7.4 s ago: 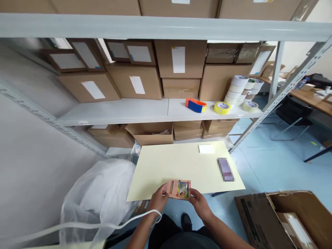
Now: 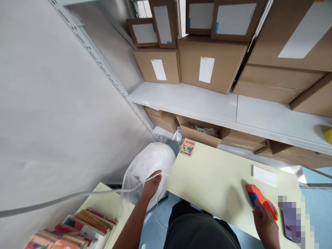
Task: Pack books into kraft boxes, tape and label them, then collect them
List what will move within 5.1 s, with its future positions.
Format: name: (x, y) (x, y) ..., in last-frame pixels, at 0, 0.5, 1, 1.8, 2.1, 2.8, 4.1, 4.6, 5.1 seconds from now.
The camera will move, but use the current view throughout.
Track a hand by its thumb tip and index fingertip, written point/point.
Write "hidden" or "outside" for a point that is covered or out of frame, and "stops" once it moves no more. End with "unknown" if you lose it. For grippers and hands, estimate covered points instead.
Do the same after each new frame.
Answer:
small pink picture book: (187, 147) (187, 147) (187, 147) (187, 147) (187, 147) (187, 147) (188, 145) (191, 145) (194, 144)
white foam wrapping sheet: hidden hidden hidden (176, 161) (204, 169) (213, 187) (200, 182) stops
right hand: (254, 209)/(254, 202) (205, 188)/(205, 184) (200, 188)/(201, 186) (188, 176)/(187, 172) (216, 175)/(213, 179) (249, 207)/(245, 203) (227, 204)/(224, 190) (229, 206)/(225, 190) (230, 206)/(226, 189)

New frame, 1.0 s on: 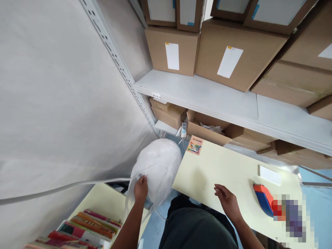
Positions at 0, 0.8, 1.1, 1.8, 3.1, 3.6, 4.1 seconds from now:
small pink picture book: (195, 145) (195, 145) (195, 145) (195, 145) (196, 143) (200, 142) (204, 142)
white foam wrapping sheet: hidden (195, 161) (220, 169) (223, 186) (209, 181) stops
right hand: (216, 189)/(214, 186) (208, 178)/(203, 173) (235, 176)/(229, 180) (261, 207)/(256, 202) (235, 203)/(231, 188) (238, 205)/(233, 188) (240, 205)/(234, 187)

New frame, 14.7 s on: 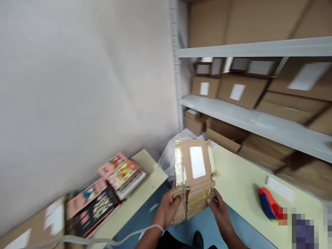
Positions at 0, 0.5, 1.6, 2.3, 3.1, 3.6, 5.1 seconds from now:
small kraft box with white label: (193, 178) (232, 172) (234, 167) (235, 160) (237, 159) (235, 161) (231, 168)
left hand: (183, 194)/(186, 192) (233, 186)/(231, 180) (220, 160)/(220, 154) (221, 152)/(222, 148) (223, 151)/(222, 149) (223, 153)/(222, 149) (220, 164)/(217, 158)
right hand: (209, 199)/(213, 189) (233, 187)/(237, 177) (257, 169)/(255, 166) (259, 161)/(252, 161) (254, 163)/(251, 162) (251, 165)/(251, 162) (246, 176)/(252, 173)

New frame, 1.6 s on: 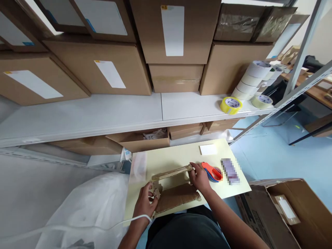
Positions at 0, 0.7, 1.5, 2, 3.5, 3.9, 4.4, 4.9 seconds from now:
orange and blue tape dispenser: (212, 172) (212, 172) (212, 172) (212, 172) (212, 172) (210, 170) (194, 185) (189, 185)
small kraft box with white label: (174, 190) (170, 182) (172, 178) (172, 178) (173, 183) (176, 183) (173, 184) (174, 181)
left hand: (156, 194)/(153, 182) (151, 185)/(151, 172) (150, 189)/(152, 175) (155, 180)/(152, 171) (162, 189)/(154, 181) (162, 188)/(154, 180) (162, 189)/(154, 180) (164, 185)/(166, 180)
right hand: (192, 169)/(189, 163) (189, 162)/(185, 163) (187, 164)/(185, 161) (186, 171)/(185, 162) (188, 181)/(191, 168) (210, 176)/(209, 175) (199, 186)/(200, 188) (190, 187)/(192, 188)

